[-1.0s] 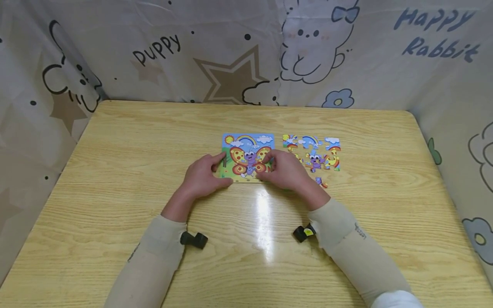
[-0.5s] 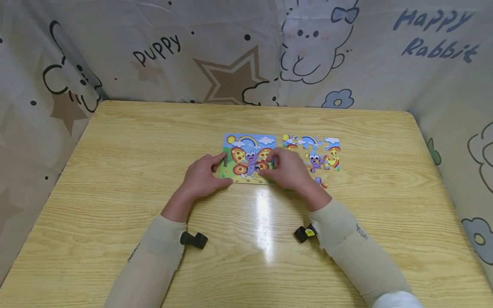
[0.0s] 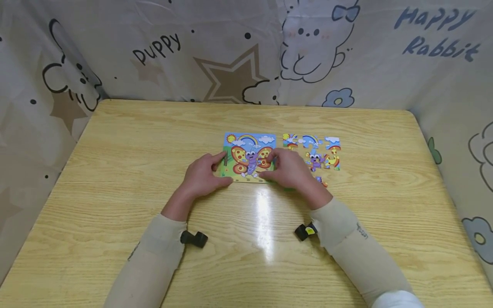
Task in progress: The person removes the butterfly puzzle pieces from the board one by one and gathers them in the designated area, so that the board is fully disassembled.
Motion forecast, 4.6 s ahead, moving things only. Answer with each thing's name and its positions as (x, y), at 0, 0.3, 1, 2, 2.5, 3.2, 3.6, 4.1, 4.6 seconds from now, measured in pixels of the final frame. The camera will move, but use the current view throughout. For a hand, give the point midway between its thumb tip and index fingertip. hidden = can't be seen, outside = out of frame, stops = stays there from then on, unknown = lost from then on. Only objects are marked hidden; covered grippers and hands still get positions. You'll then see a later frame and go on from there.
orange butterfly wing puzzle piece: (265, 166) (264, 164) (264, 165) (271, 160) (271, 160) (279, 161) (293, 163) (310, 168) (323, 174)
right hand: (262, 170) (263, 167) (264, 167) (273, 164) (272, 164) (279, 166) (293, 168) (308, 172) (321, 177)

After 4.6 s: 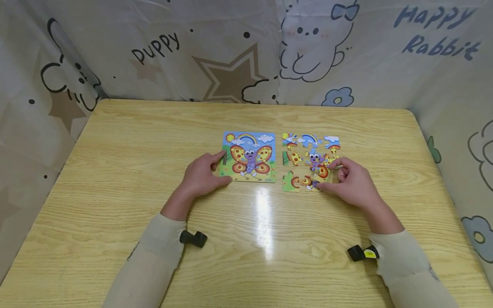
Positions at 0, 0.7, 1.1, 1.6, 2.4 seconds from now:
orange butterfly wing puzzle piece: (322, 174) (335, 179) stops
right hand: (320, 176) (335, 182) stops

